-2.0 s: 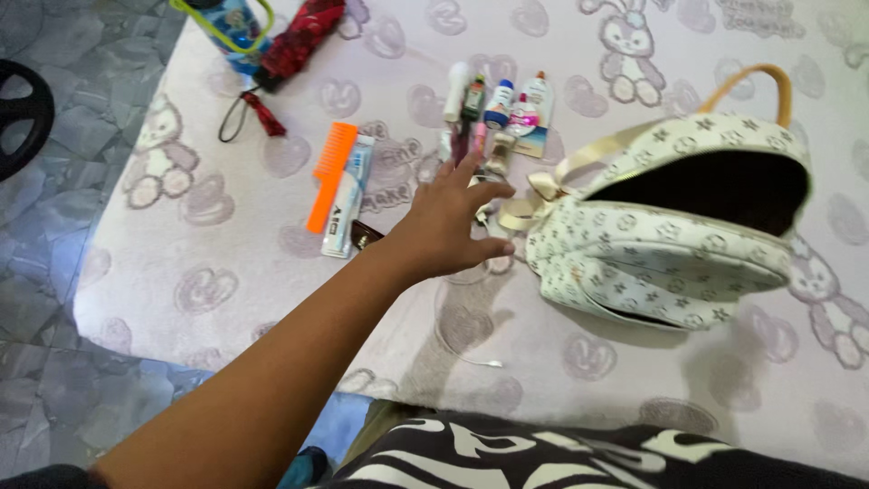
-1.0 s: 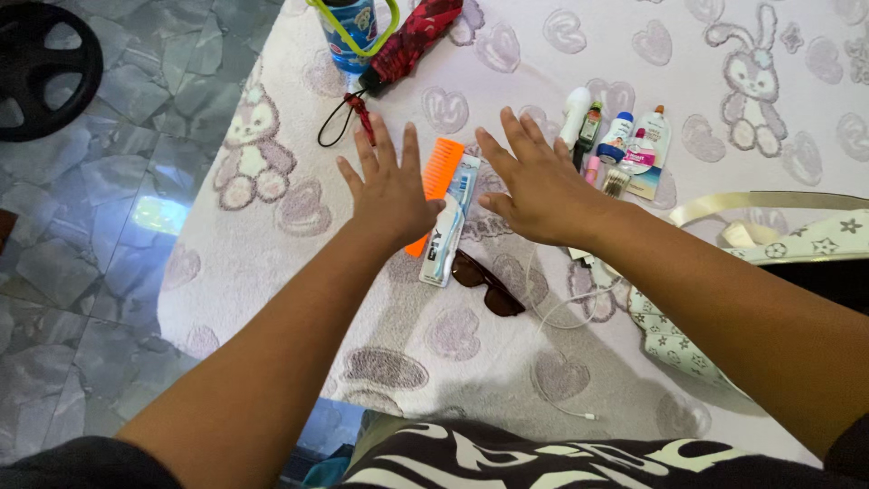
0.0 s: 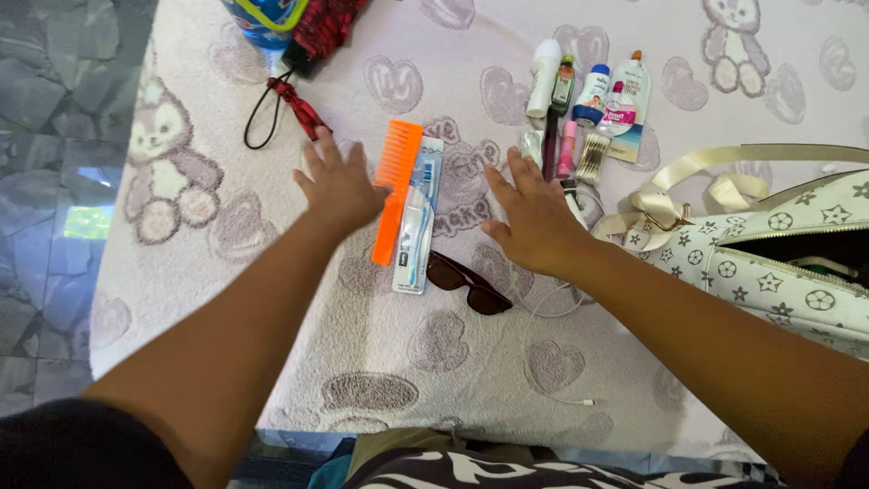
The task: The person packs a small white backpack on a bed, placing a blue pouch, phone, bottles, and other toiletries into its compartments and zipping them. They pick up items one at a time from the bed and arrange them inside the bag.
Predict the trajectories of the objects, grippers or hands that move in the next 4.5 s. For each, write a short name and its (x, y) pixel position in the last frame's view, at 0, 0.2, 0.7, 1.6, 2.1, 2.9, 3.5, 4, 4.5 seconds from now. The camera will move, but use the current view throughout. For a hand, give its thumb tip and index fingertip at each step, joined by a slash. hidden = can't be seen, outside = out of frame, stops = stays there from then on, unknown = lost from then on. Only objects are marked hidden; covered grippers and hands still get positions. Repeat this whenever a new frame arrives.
red patterned folding umbrella: (326, 23) (326, 23) (336, 22) (431, 101) (535, 202) (817, 259) outside outside outside
small white patterned backpack: (767, 258) (767, 258) (767, 258) (767, 258) (767, 258) (767, 258) (767, 258) (767, 258) (752, 247)
left hand: (388, 191)/(354, 143) (358, 154)/(318, 115) (345, 145)/(325, 127) (561, 173)/(567, 153) (810, 278)/(835, 251) (857, 333)/(859, 234) outside outside outside
right hand: (486, 226)/(491, 167) (476, 218)/(483, 159) (456, 218)/(464, 166) (482, 199)/(482, 161) (608, 212)/(620, 173) outside outside outside outside

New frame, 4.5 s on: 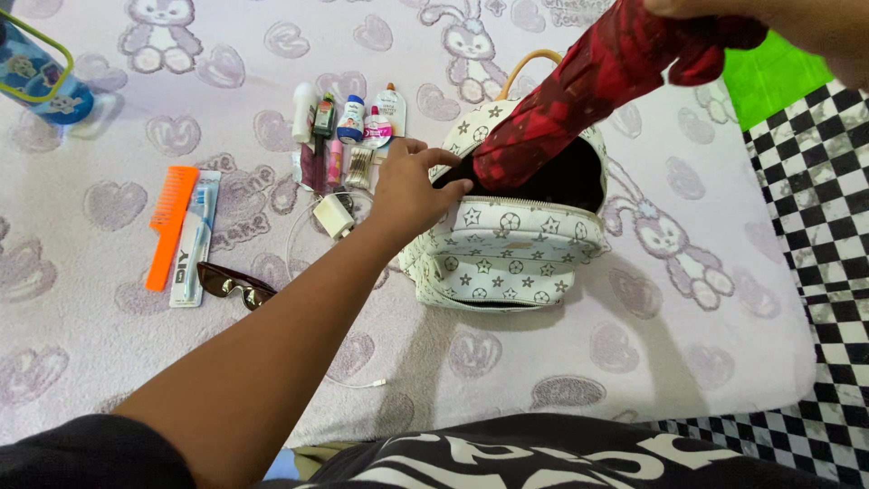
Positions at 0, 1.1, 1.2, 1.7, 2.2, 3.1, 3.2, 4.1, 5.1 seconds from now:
red patterned folding umbrella: (591, 84) (298, 168) (283, 171) (277, 148) (296, 153) (307, 171) stops
white bottle with blue cap and base: (352, 118) (352, 118) (352, 118) (352, 118) (394, 104) (389, 100) (375, 103) (438, 177) (506, 177)
small white patterned backpack: (509, 211) (473, 201) stops
left hand: (465, 190)/(455, 161) (311, 159)/(340, 175) (315, 160)/(329, 167) (297, 177)/(265, 148) (309, 189)/(274, 160) (318, 131)/(317, 124) (312, 114)/(315, 110) (426, 134)/(421, 145) (515, 143)/(503, 140)
right hand: (588, 59)/(600, 39) (321, 185)/(344, 153) (304, 214)/(321, 177) (366, 158)/(372, 136) (375, 140)/(376, 117) (376, 126)/(379, 118) (366, 130)/(369, 120) (428, 182)/(428, 173) (518, 182)/(511, 179)

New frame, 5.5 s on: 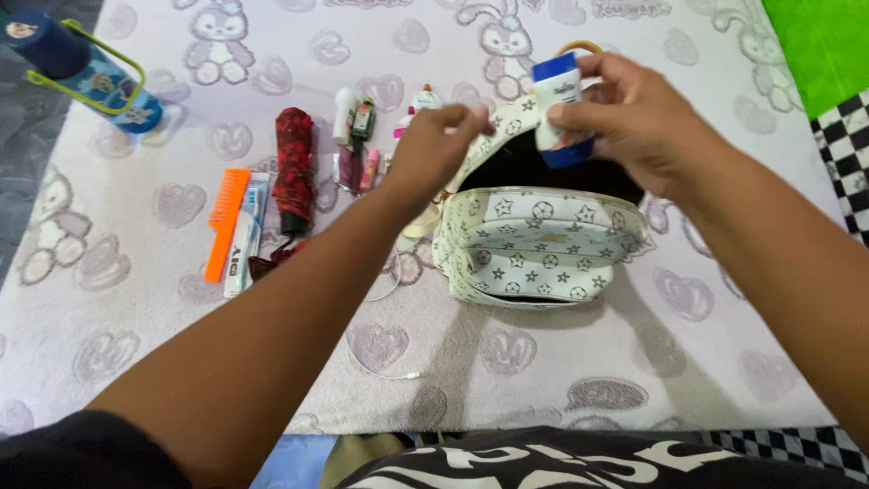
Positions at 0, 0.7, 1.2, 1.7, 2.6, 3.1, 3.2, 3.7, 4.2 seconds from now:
white bottle with blue cap and base: (561, 111) (524, 179) hidden hidden hidden hidden hidden hidden hidden
white roll-on deodorant bottle: (344, 115) (344, 115) (344, 115) (344, 115) (344, 115) (344, 115) (344, 115) (344, 115) (360, 90)
small white patterned backpack: (543, 211) (553, 202) (558, 191) (556, 188) (518, 212) stops
left hand: (486, 116)/(488, 127) (513, 227)/(477, 132) (523, 228)/(482, 125) (521, 225)/(483, 122) (440, 157)/(413, 126) (282, 131)/(247, 104) (271, 131)/(237, 103) (257, 130)/(232, 106) (254, 130)/(236, 109)
right hand: (552, 114)/(558, 80) (535, 188)/(528, 162) (491, 211)/(476, 196) (490, 215)/(478, 206) (466, 88)/(457, 89) (350, 133)/(349, 123) (353, 134)/(353, 116) (354, 146)/(353, 120) (353, 141)/(361, 112)

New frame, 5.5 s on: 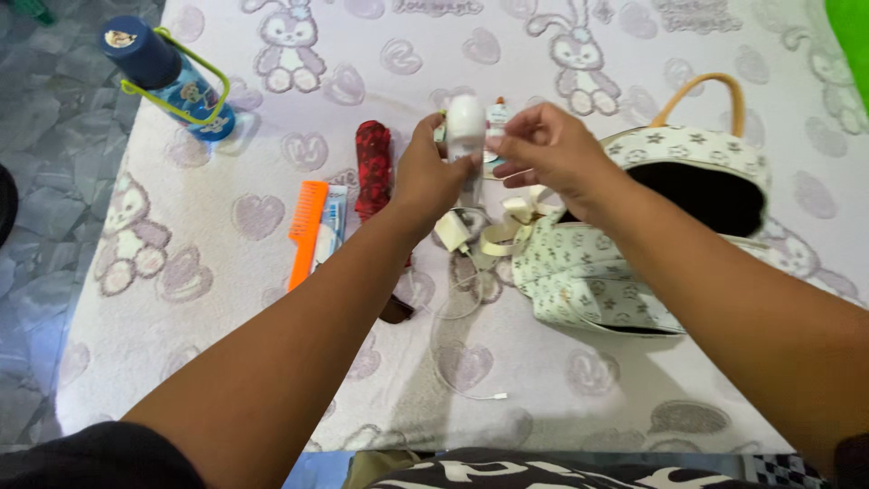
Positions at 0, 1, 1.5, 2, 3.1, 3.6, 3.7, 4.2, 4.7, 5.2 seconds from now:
white roll-on deodorant bottle: (464, 133) (736, 157) (701, 201) (672, 234) hidden hidden hidden hidden hidden hidden
small white patterned backpack: (638, 234) (638, 234) (655, 242) (662, 243) (657, 236) (640, 235) (636, 234) (643, 237) stops
left hand: (477, 161)/(442, 115) (611, 198)/(594, 178) (616, 258)/(586, 167) (624, 280)/(584, 171) (630, 263)/(601, 166) (619, 233)/(601, 187) (603, 227)/(601, 199) (523, 230)/(520, 200) (416, 224)/(411, 197) (401, 212)/(397, 189)
right hand: (494, 144)/(508, 132) (750, 134)/(751, 96) (691, 205)/(679, 166) (667, 244)/(642, 213) (593, 261)/(569, 245) (655, 232)/(627, 222) (690, 223)/(657, 209) (591, 136)/(570, 127) (481, 178)/(470, 169) (483, 202)/(459, 184)

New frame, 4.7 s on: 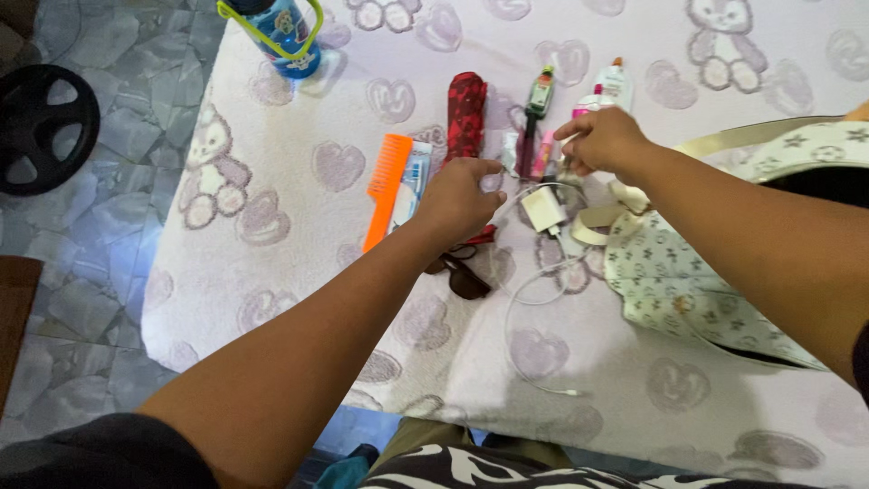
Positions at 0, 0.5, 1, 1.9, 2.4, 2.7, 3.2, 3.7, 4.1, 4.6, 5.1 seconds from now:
pink lip balm tube: (543, 155) (551, 144) (536, 132) (589, 171) (684, 211) (857, 251) outside outside (849, 348) (777, 339) (747, 334)
small white patterned backpack: (740, 251) (740, 251) (740, 251) (740, 251) (740, 251) (740, 251) (740, 251) (740, 251) (781, 207) (786, 205) (777, 204)
left hand: (503, 200)/(497, 168) (485, 184)/(481, 157) (493, 158)/(490, 147) (582, 162)/(576, 164) (661, 204)/(647, 191) (718, 247)/(694, 237) (717, 317)/(733, 308) (712, 322)/(729, 308) (713, 321)/(722, 298) (712, 339)/(736, 291) (708, 340)/(737, 293)
right hand: (573, 151)/(560, 139) (565, 177)/(538, 155) (546, 166)/(536, 146) (606, 165)/(603, 154) (704, 192)/(696, 189) (835, 228)/(825, 212) outside outside (843, 336)/(852, 317) (764, 338)/(787, 328) (744, 334)/(757, 327)

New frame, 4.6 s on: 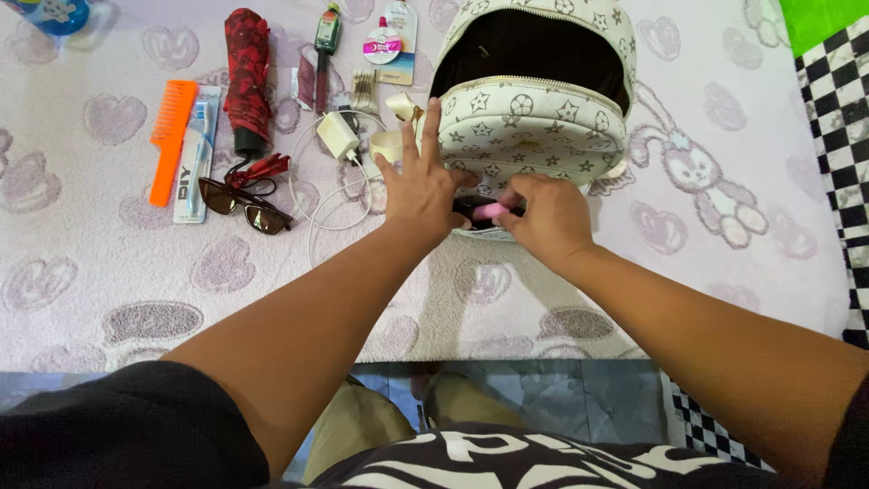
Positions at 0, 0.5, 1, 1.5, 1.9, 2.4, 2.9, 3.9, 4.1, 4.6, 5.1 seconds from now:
small green bottle: (329, 29) (329, 29) (329, 29) (329, 29) (329, 29) (329, 29) (329, 29) (348, 3) (354, 5) outside (228, 5)
left hand: (462, 228)/(475, 182) (458, 229)/(474, 182) (463, 224)/(475, 185) (444, 210)/(438, 162) (332, 197)/(272, 125) (218, 169)/(129, 99) (177, 136)/(95, 55) (173, 118)/(112, 34) (173, 116)/(113, 32) (178, 98)/(127, 33) (153, 16)/(161, 21)
right hand: (495, 217)/(510, 205) (494, 222)/(505, 215) (510, 224)/(507, 217) (469, 213)/(470, 207) (361, 191)/(345, 137) (314, 149)/(304, 97) (297, 96)/(294, 57) (304, 39)/(315, 16) (310, 34)/(325, 28) (307, 29)/(308, 13) (201, 63)/(180, 23)

